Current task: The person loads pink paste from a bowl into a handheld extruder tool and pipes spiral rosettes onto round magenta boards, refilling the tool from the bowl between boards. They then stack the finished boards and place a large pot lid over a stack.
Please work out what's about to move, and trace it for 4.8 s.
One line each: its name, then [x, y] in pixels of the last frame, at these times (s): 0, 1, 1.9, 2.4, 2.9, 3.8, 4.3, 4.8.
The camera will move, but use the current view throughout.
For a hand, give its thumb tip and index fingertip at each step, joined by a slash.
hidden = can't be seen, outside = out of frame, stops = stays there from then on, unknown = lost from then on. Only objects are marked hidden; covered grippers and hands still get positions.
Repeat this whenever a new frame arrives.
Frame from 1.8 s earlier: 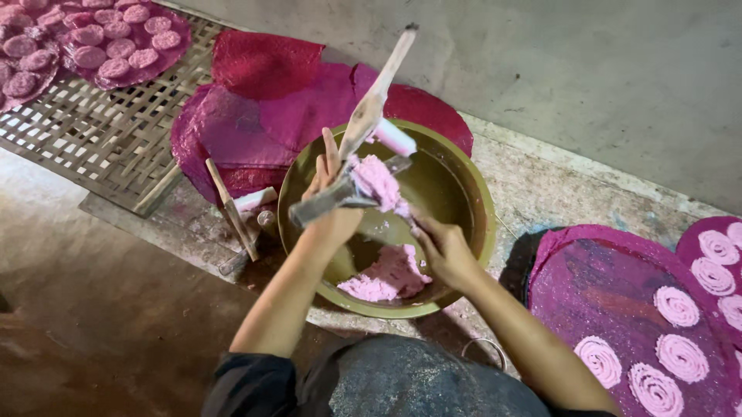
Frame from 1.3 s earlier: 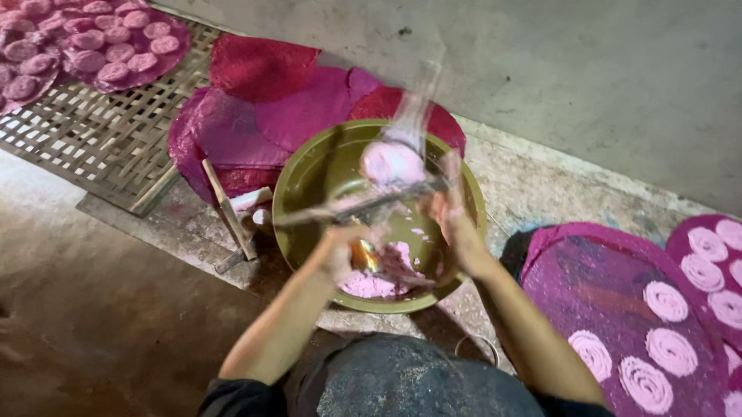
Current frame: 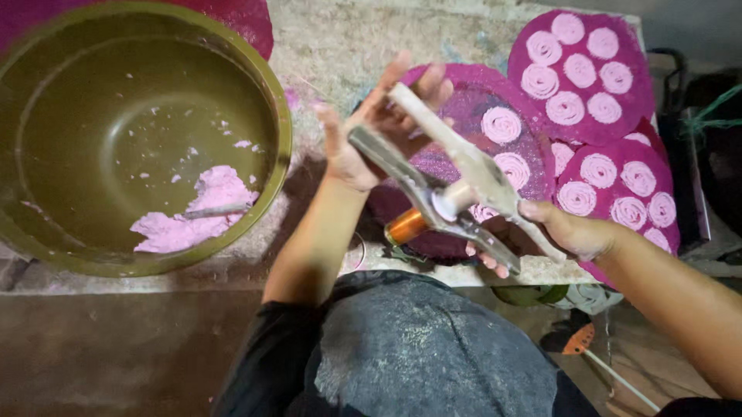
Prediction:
wooden dough press with copper nozzle: [454, 195] [435, 148] [428, 135] [441, 121] [465, 144] [472, 127] [482, 116] [541, 135]
left hand: [315, 109]/[404, 54] [331, 62]/[359, 71] [319, 46]/[351, 54] [341, 31]/[371, 40] [372, 57]/[399, 66] [415, 154]/[420, 130] [405, 158]/[421, 147] [385, 157]/[384, 153]
right hand: [520, 199]/[473, 233] [486, 164]/[482, 200] [475, 156]/[474, 201] [483, 139]/[488, 182] [516, 158]/[517, 208] [510, 146]/[490, 179] [525, 141]/[488, 164] [583, 179]/[527, 175]

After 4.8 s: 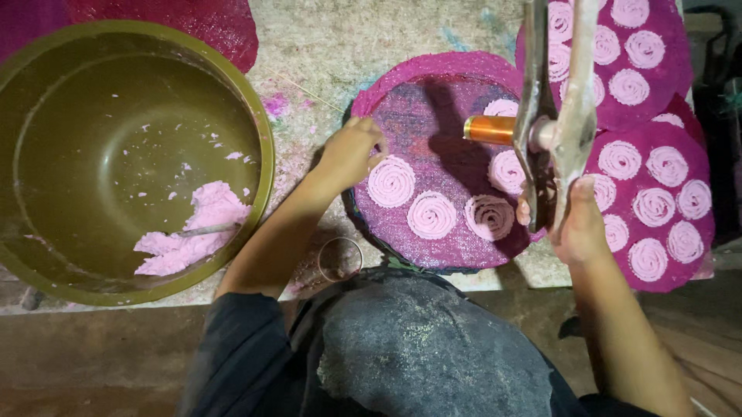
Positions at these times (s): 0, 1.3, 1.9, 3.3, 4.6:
wooden dough press with copper nozzle: [547, 130] [505, 176] [507, 139] [526, 136] [548, 109]
left hand: [380, 157]/[380, 152] [412, 64]/[475, 66] [416, 50]/[440, 76] [433, 49]/[458, 70] [494, 132]/[513, 107]
right hand: [593, 181]/[532, 174] [567, 194]/[529, 224] [547, 160]/[545, 188] [572, 159]/[564, 184] [585, 140]/[584, 170]

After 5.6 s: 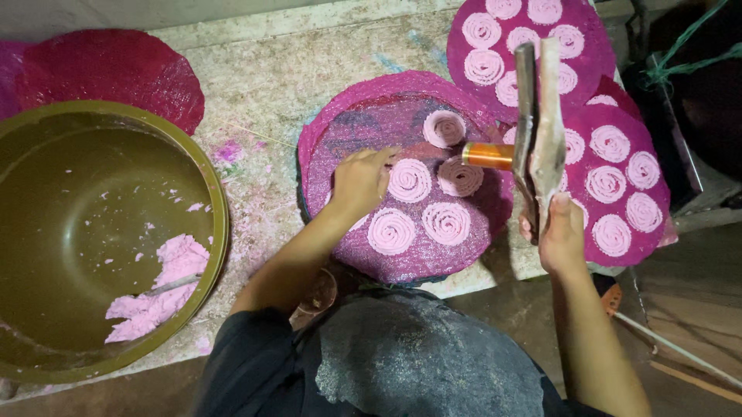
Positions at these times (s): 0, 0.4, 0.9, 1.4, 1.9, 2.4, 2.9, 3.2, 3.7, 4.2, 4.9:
wooden dough press with copper nozzle: [533, 151] [553, 171] [344, 270] outside [118, 303] [11, 304] outside outside outside [38, 258] outside
thin metal spatula knife: [172, 284] [172, 284] [172, 284] [172, 284] [163, 267] [153, 250] [65, 206] [36, 224] [88, 213] [126, 207] [114, 232]
left hand: [383, 170]/[396, 151] [376, 177]/[393, 156] [397, 283]/[405, 257] [134, 412]/[156, 400] [102, 344]/[128, 358] [39, 337]/[43, 312] outside/[9, 315] outside/[16, 283] outside/[25, 275] [54, 309]/[67, 267] outside
right hand: [567, 194]/[526, 201] [577, 219]/[534, 219] [426, 315]/[446, 257] outside [90, 243]/[42, 259] [183, 241]/[178, 242] [144, 202]/[106, 184] [113, 225]/[77, 200] [158, 220]/[129, 194] [183, 203]/[148, 189] [158, 220]/[140, 220]

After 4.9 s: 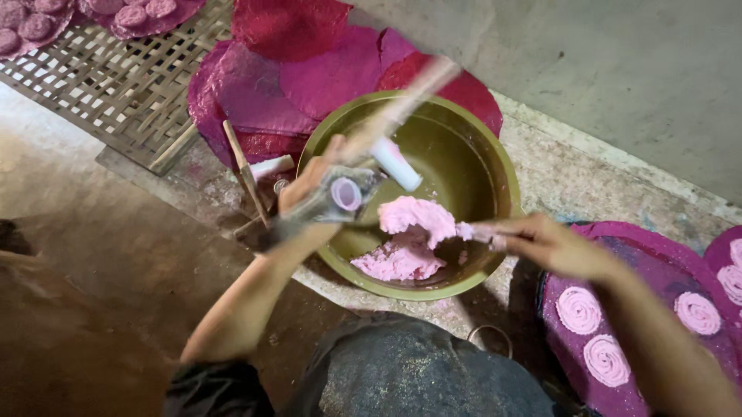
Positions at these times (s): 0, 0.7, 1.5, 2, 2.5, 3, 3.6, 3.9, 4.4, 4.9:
wooden dough press with copper nozzle: [354, 176] [356, 169] [381, 174] [365, 190] [367, 190] [347, 171] [360, 160] [320, 136] [425, 250] [439, 287]
thin metal spatula knife: [466, 231] [428, 183] [451, 206] [439, 208] [436, 201] [435, 174] [408, 204] [399, 244] hidden hidden
left hand: [369, 184]/[339, 143] [375, 176]/[371, 164] [390, 181]/[362, 137] [384, 211]/[384, 176] [389, 201]/[398, 169] [376, 179]/[368, 163] [380, 173]/[364, 137] [337, 168]/[333, 150] [417, 277]/[428, 240] [429, 311]/[447, 276]
right hand: [486, 241]/[461, 228] [467, 223]/[450, 188] [477, 217]/[469, 207] [501, 228]/[490, 209] [507, 230]/[498, 216] [482, 210]/[463, 168] [434, 232]/[423, 208] [427, 265]/[419, 245] [502, 252]/[535, 172] [475, 359]/[511, 267]

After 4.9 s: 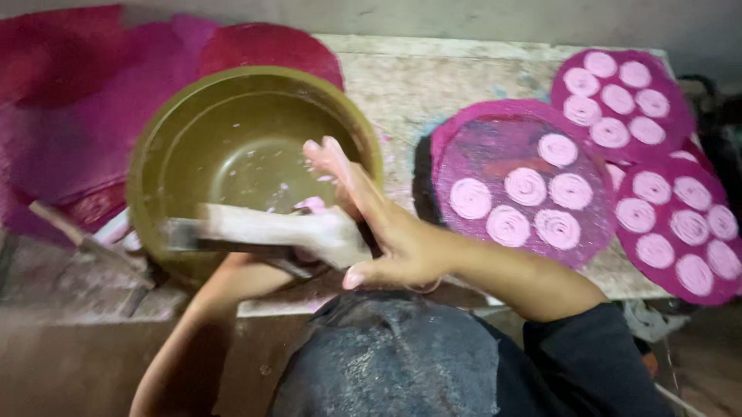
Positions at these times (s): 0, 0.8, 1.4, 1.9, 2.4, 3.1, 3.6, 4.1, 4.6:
wooden dough press with copper nozzle: [307, 237] [713, 236] [577, 183] [556, 183] [530, 172] [520, 161] [523, 151] [552, 150] [539, 171]
round magenta mesh board: [522, 188] [517, 189] [525, 176] stops
left hand: [322, 263]/[326, 222] [452, 146]/[453, 139] [466, 189]/[432, 159] [486, 129]/[496, 109] [446, 116]/[464, 113] [435, 95]/[455, 96] [435, 85]/[459, 85] [461, 87]/[486, 87] [443, 105]/[468, 108]
right hand: [357, 283]/[342, 183] [712, 313]/[660, 247] [662, 222]/[575, 209] [610, 197]/[573, 223] [581, 187]/[569, 226] [563, 182]/[543, 207] [564, 170]/[557, 204] [598, 166]/[585, 200] [588, 183]/[581, 226]

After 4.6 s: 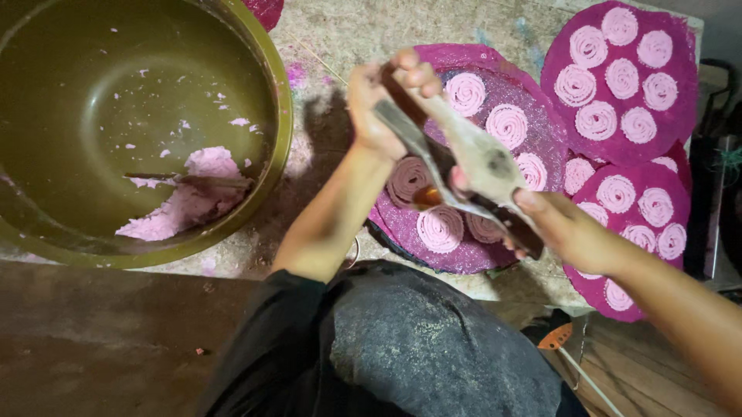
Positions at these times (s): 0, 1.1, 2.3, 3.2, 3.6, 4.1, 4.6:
wooden dough press with copper nozzle: [473, 168] [514, 153] [600, 169] [457, 100] [462, 89] [468, 88] [463, 84]
left hand: [372, 56]/[404, 67] [422, 152]/[430, 137] [209, 154]/[187, 140] [365, 6]/[385, 27] outside/[387, 8] outside/[391, 3] outside
right hand: [524, 194]/[507, 235] [551, 191]/[522, 214] [638, 232]/[570, 199] [498, 118]/[490, 151] [507, 109]/[504, 148] [512, 113]/[509, 156] [505, 106]/[500, 149]

